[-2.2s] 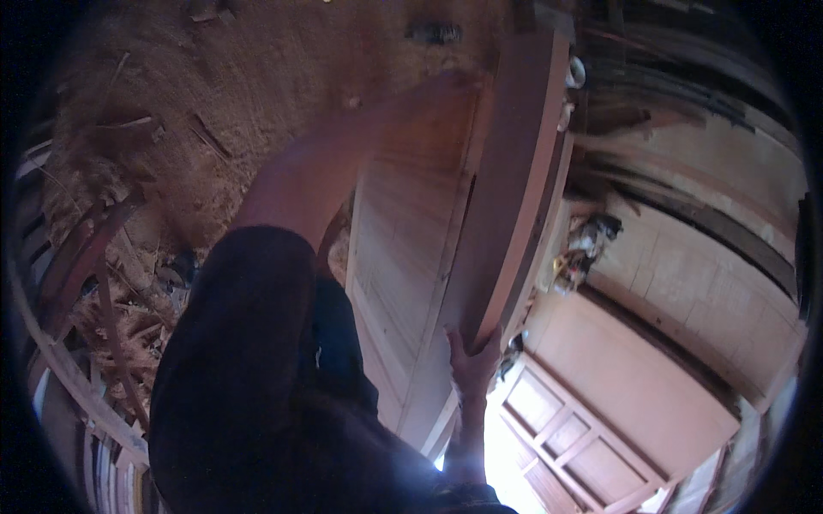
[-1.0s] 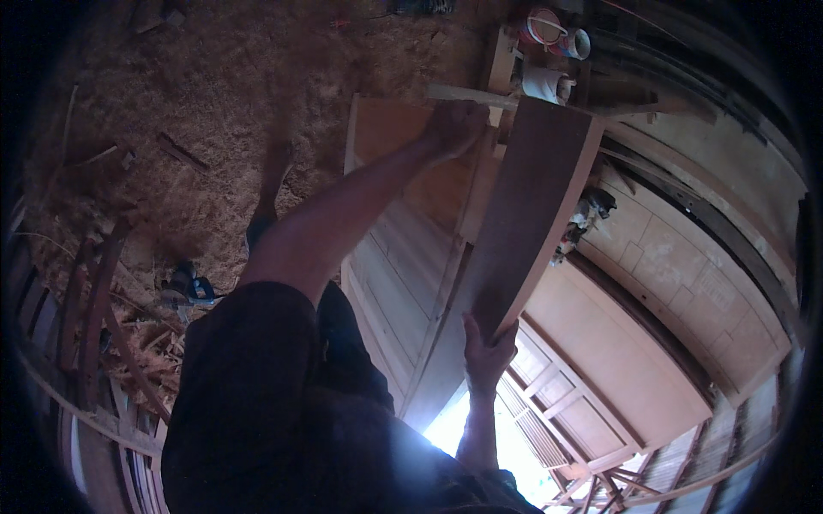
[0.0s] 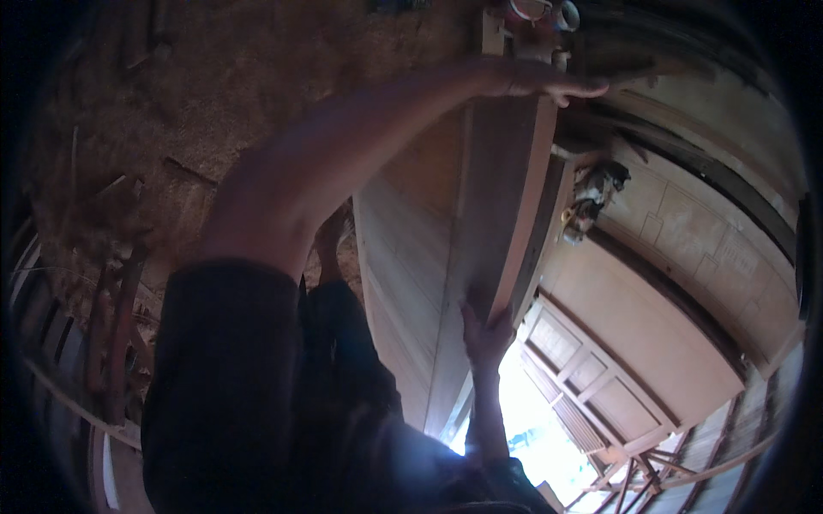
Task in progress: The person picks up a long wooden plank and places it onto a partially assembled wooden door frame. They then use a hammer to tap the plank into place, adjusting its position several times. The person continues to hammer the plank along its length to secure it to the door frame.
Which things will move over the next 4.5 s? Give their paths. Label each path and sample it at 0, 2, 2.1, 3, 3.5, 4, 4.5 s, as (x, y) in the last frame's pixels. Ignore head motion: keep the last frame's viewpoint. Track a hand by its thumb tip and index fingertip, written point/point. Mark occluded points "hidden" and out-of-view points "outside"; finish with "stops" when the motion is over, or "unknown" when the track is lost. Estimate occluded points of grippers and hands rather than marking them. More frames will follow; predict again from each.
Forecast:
long reddish wooden plank: (486, 263) (478, 272) (478, 273) (430, 369) (432, 387) (442, 395) (439, 398)
left hand: (606, 88)/(586, 82) (494, 75)/(478, 86) (492, 77)/(475, 87) (548, 123)/(554, 91) (442, 413)/(450, 392) (445, 396)/(445, 373) (447, 386)/(441, 365)
right hand: (465, 303)/(505, 296) (467, 234)/(506, 220) (465, 237)/(504, 222) (423, 348)/(434, 343) (442, 302)/(462, 293) (416, 413)/(410, 402) (442, 415)/(423, 392)

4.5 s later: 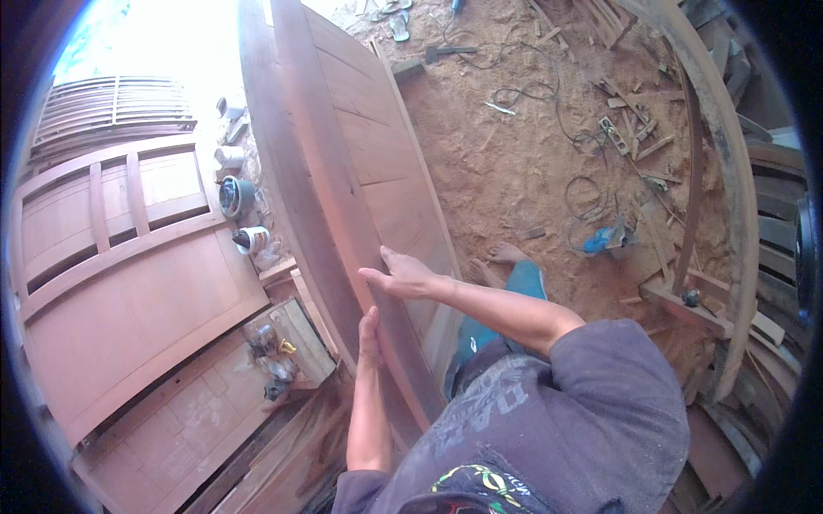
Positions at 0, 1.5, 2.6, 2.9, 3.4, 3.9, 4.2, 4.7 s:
long reddish wooden plank: (354, 238) (324, 128) (321, 91) (302, 85) (288, 58) (294, 55) (276, 87) (186, 129)
left hand: (378, 308)/(385, 302) (304, 78)/(311, 86) (295, 54)/(302, 64) (286, 60)/(294, 72) (277, 67)/(284, 85) (276, 66)/(284, 86) (293, 81)/(269, 97) (216, 118)/(194, 161)
right hand: (363, 274)/(387, 249) (329, 135)/(349, 109) (310, 78)/(336, 70) (328, 25)/(337, 28) (303, 29)/(302, 33) (301, 29)/(301, 31) (314, 28)/(315, 27) (449, 70)/(443, 61)

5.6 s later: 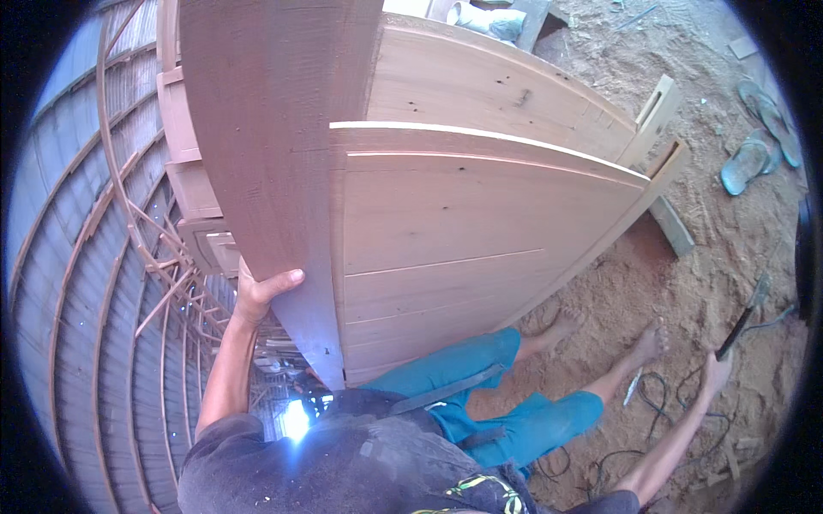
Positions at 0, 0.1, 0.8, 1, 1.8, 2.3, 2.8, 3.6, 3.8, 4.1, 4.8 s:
long reddish wooden plank: (285, 238) (285, 241) (351, 277) (363, 278) (349, 307) (389, 332) (361, 330) (347, 352) (356, 346) (349, 348) (343, 356)
dark-handled hatchet (hammer): (742, 321) (746, 321) (550, 497) (197, 396) (248, 280) (272, 318) (269, 366) (312, 376) (319, 405) (345, 430) (351, 405)
left hand: (301, 276)/(292, 242) (299, 275)/(292, 244) (330, 326)/(352, 289) (337, 332)/(366, 298) (341, 324)/(372, 291) (349, 364)/(356, 348) (352, 348)/(358, 335) (341, 365)/(358, 350) (342, 370)/(356, 355) stops
right hand: (712, 350)/(715, 349) (718, 351)/(722, 350) (584, 453)/(609, 449) (344, 415)/(363, 419) (312, 301)/(326, 301) (294, 304)/(316, 304) (303, 365)/(306, 363) (334, 375)/(343, 374) (341, 402)/(351, 405) (364, 428)/(371, 433) (359, 397)/(361, 398)

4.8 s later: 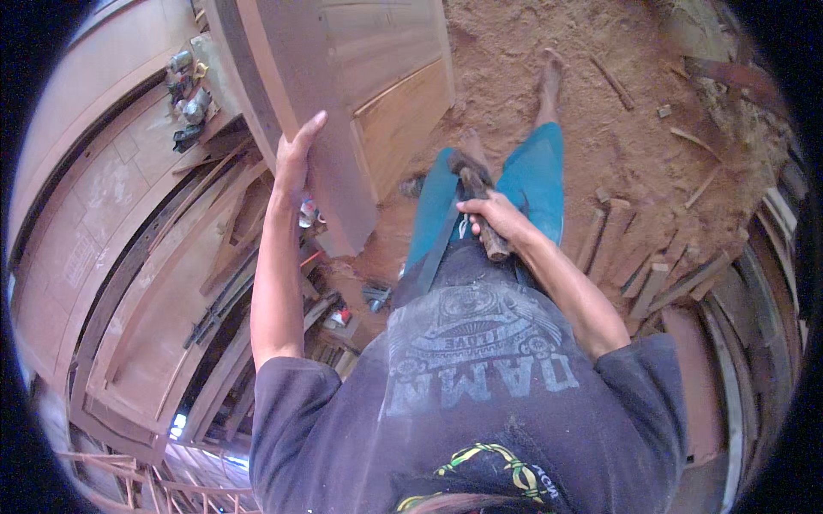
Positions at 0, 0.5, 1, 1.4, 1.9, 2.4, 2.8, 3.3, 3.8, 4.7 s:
long reddish wooden plank: (289, 64) (275, 68) (278, 68) (277, 60) (293, 67) (306, 61) (302, 24) outside outside outside
dark-handled hatchet (hammer): (478, 199) (399, 230) (396, 227) (398, 221) (469, 146) (309, 119) (321, 112) (548, 193) (485, 4) outside
left hand: (318, 116)/(321, 113) (282, 109)/(300, 103) (284, 110)/(302, 108) (291, 111)/(308, 109) (340, 155)/(332, 142) (357, 171)/(353, 163) (360, 174)/(356, 164) (333, 105)/(334, 94) outside (345, 0)/outside
right hand: (461, 205)/(468, 210) (385, 232)/(395, 240) (387, 233)/(392, 236) (392, 235)/(397, 240) (466, 191)/(484, 152) (371, 112)/(360, 98) (381, 122)/(373, 108) (538, 219)/(555, 207) (493, 40)/(509, 18) outside

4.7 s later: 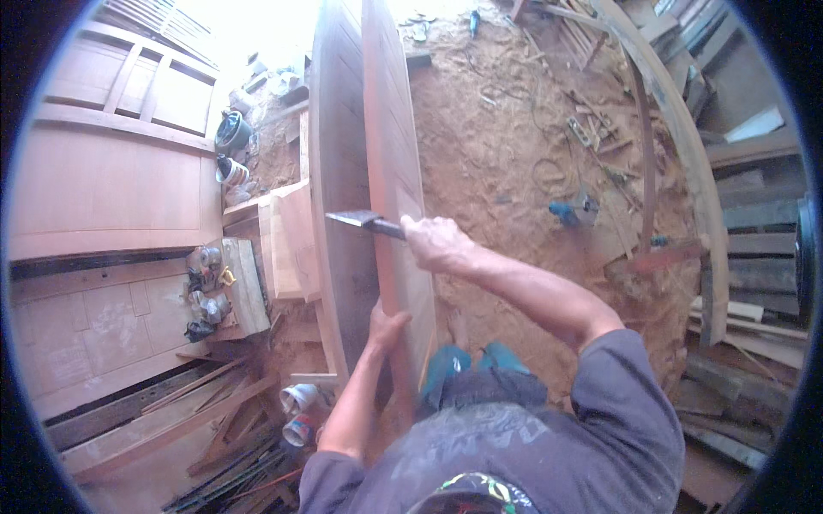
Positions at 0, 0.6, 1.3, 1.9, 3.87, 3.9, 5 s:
long reddish wooden plank: (386, 206) (331, 189) (310, 123) (344, 108) (322, 146) (320, 143) (338, 243)
dark-handled hatchet (hammer): (379, 226) (512, 276) (463, 188) (401, 151) (550, 261) (553, 264) (581, 281)
left hand: (407, 314)/(398, 295) (347, 224)/(341, 233) (330, 180)/(319, 184) (362, 178)/(348, 184) (342, 173)/(329, 179) (341, 173)/(328, 180) (363, 261)/(334, 268)
right hand: (416, 244)/(415, 235) (490, 261)/(492, 271) (451, 184)/(453, 196) (390, 154)/(399, 158) (533, 261)/(537, 264) (537, 264)/(541, 268) (571, 285)/(577, 289)

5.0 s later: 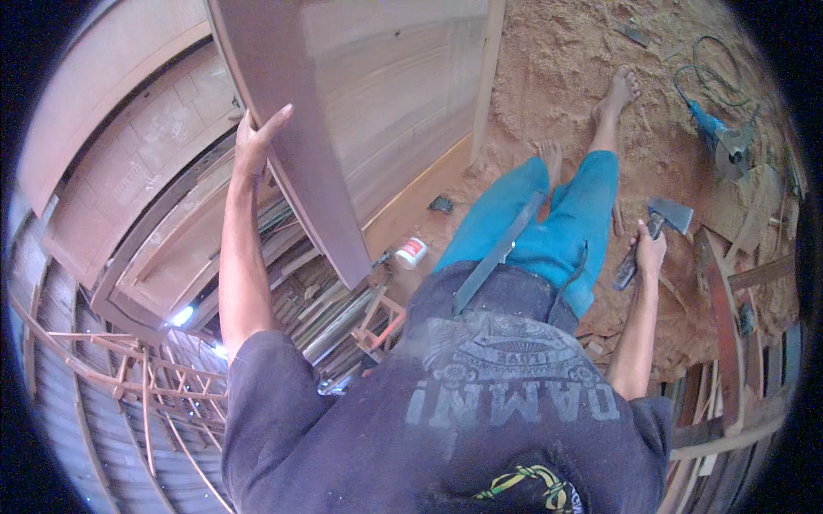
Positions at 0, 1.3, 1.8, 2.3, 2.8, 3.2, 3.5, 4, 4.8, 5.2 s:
long reddish wooden plank: (274, 77) (344, 131) (346, 106) (302, 81) outside outside outside outside outside outside
dark-handled hatchet (hammer): (653, 231) (303, 225) (321, 209) (530, 228) (629, 280) (536, 24) hidden hidden (597, 137) (605, 302)
left hand: (291, 107)/(283, 97) (365, 210)/(349, 202) (371, 207)/(353, 197) (306, 169)/(328, 148) (231, 58)/(285, 45) (254, 16)/(310, 8) (276, 14)/(333, 15) (297, 13)/(349, 20) (253, 29)/(292, 34) (216, 40)/(248, 28)
right hand: (640, 223)/(643, 233) (330, 241)/(328, 231) (348, 227)/(347, 215) (515, 252)/(534, 249) (605, 291)/(618, 296) (553, 108)/(576, 73) unknown

